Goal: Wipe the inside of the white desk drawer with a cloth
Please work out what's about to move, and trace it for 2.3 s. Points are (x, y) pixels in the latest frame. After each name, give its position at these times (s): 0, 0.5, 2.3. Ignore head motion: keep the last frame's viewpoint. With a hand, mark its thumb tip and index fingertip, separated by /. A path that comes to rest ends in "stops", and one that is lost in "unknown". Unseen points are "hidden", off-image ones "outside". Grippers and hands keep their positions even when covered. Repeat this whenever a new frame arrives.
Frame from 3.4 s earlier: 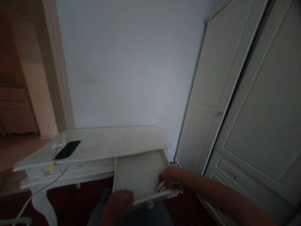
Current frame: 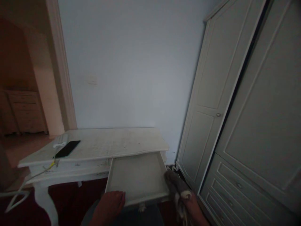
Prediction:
grey patterned cloth: (177, 188) (129, 203) (131, 197)
right hand: (179, 194)/(175, 187) (129, 218)/(129, 194) (134, 218)/(138, 196)

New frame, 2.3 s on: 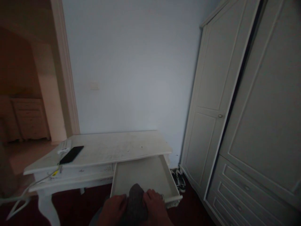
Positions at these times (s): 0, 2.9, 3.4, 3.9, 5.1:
grey patterned cloth: (135, 202) (102, 195) (103, 196) (112, 184) (114, 181)
white desk drawer: (143, 179) (141, 184) (140, 186) stops
left hand: (125, 201)/(126, 205) (105, 203)/(104, 202) (104, 206)/(104, 202) (107, 191)/(112, 180) (111, 184)/(114, 175)
right hand: (140, 225)/(143, 202) (158, 188)/(161, 195) stops

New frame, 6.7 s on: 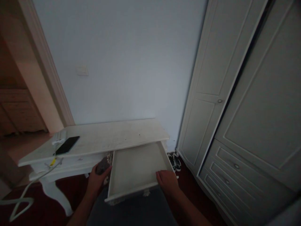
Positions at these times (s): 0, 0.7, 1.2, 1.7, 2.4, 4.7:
grey patterned cloth: (104, 165) (105, 166) (103, 176) (100, 190) (113, 161) (142, 174)
left hand: (110, 166)/(101, 163) (110, 167)/(108, 166) (107, 176)/(105, 173) (104, 191)/(104, 183) (117, 167)/(125, 161) (142, 184)/(139, 170)
right hand: (157, 172)/(158, 178) (157, 172)/(158, 178) (157, 172)/(158, 177) (157, 172)/(158, 177) (157, 172)/(158, 178) (153, 173)/(152, 166)

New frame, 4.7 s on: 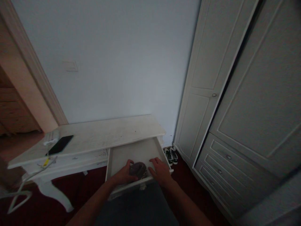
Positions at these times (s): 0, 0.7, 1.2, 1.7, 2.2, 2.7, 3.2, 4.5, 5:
grey patterned cloth: (138, 169) (133, 172) (142, 171) (151, 170) (131, 173) (129, 171) (131, 165) (131, 172) (145, 147)
left hand: (138, 179)/(135, 165) (124, 173)/(125, 176) (123, 173)/(123, 176) (123, 173)/(123, 175) (119, 170)/(123, 168) (127, 180)/(127, 163) (125, 170)/(130, 164) (128, 174)/(129, 168) (119, 171)/(120, 165)
right hand: (148, 167)/(148, 162) (131, 181)/(131, 174) unknown

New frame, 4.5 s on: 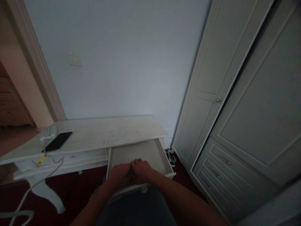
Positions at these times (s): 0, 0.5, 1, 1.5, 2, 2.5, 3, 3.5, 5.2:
grey patterned cloth: (133, 173) (147, 148) (118, 158) (145, 158) (124, 172) (148, 150) (117, 164) (159, 162) hidden
left hand: (129, 176)/(130, 169) (119, 172)/(121, 166) (123, 175)/(123, 167) (122, 176)/(122, 168) (122, 175)/(122, 165) (116, 184)/(125, 177) (122, 174)/(121, 163) (119, 184)/(126, 178) (133, 167)/(131, 171)
right hand: (131, 181)/(131, 166) (147, 151)/(149, 144) (118, 163)/(121, 154) (144, 163)/(144, 152) (123, 180)/(125, 168) (146, 150)/(151, 145) (119, 172)/(120, 162) (157, 164)/(158, 152) unknown

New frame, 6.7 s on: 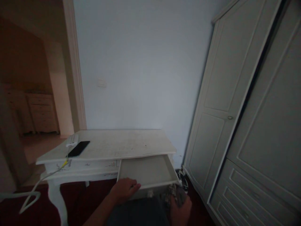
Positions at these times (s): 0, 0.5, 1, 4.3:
grey patterned cloth: (175, 195) (177, 195) (156, 193) (177, 182)
right hand: (171, 193)/(178, 193) (174, 191)/(180, 192) (153, 197)/(158, 188) (173, 185)/(177, 177)

